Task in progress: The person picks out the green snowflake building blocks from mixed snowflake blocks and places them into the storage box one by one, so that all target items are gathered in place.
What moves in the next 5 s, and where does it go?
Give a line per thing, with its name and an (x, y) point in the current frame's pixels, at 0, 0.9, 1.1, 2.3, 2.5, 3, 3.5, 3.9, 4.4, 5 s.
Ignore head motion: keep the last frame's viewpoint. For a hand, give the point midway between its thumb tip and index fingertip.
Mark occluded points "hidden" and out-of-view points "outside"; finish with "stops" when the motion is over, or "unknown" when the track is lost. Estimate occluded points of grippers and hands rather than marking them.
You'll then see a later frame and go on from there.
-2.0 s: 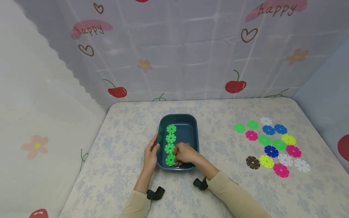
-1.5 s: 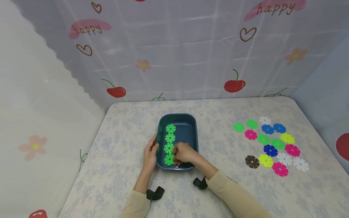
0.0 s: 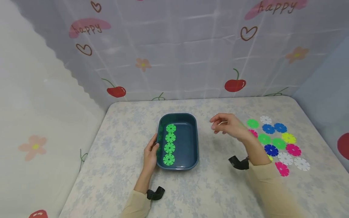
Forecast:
green snowflake block: (239, 127) (239, 127) (239, 127) (234, 121) (225, 119) (195, 125) (178, 143) (179, 152) (181, 156) (182, 157)
right hand: (212, 125) (241, 123) (241, 125) (237, 118) (228, 116) (199, 122) (180, 139) (180, 147) (182, 151) (183, 153)

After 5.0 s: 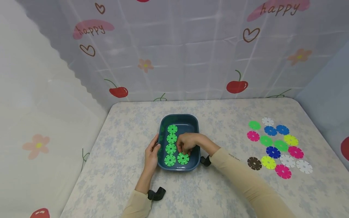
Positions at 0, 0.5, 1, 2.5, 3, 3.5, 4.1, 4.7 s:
right hand: (184, 154) (184, 155) (184, 156) (187, 143) (237, 122) (259, 118) (256, 124) (256, 124)

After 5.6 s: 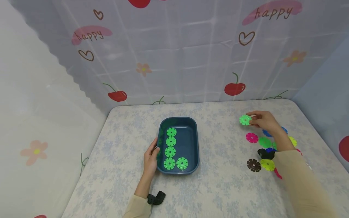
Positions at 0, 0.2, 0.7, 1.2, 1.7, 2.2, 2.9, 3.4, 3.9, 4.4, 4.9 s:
green snowflake block: (245, 120) (239, 118) (217, 117) (198, 121) (185, 132) (178, 142) (181, 148) (182, 150) stops
right hand: (249, 118) (242, 115) (221, 113) (201, 116) (186, 128) (178, 139) (181, 145) (183, 146) stops

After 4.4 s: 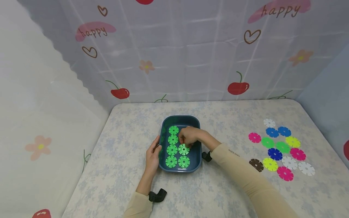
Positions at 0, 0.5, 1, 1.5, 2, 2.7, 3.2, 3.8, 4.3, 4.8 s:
right hand: (186, 146) (187, 146) (187, 146) (187, 147) (190, 138) (256, 133) (268, 138) (268, 142) (268, 141) (271, 137)

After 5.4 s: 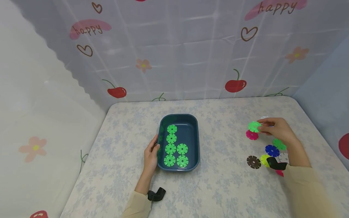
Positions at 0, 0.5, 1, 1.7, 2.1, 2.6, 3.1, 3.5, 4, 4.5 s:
green snowflake block: (255, 127) (222, 116) (192, 119) (179, 131) (180, 134) (181, 136) (182, 136) stops
right hand: (258, 125) (226, 113) (195, 116) (181, 128) (181, 128) (183, 130) (183, 132) stops

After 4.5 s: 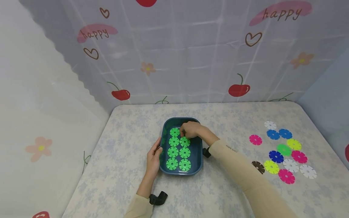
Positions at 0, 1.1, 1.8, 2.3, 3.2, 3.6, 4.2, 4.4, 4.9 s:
green snowflake block: (284, 150) (284, 150) (284, 150) (284, 150) (284, 149) (284, 149) (286, 144) (281, 140) (257, 131)
right hand: (187, 137) (196, 128) (268, 136) (288, 146) (287, 150) (287, 148) (290, 142) (284, 138) (260, 128)

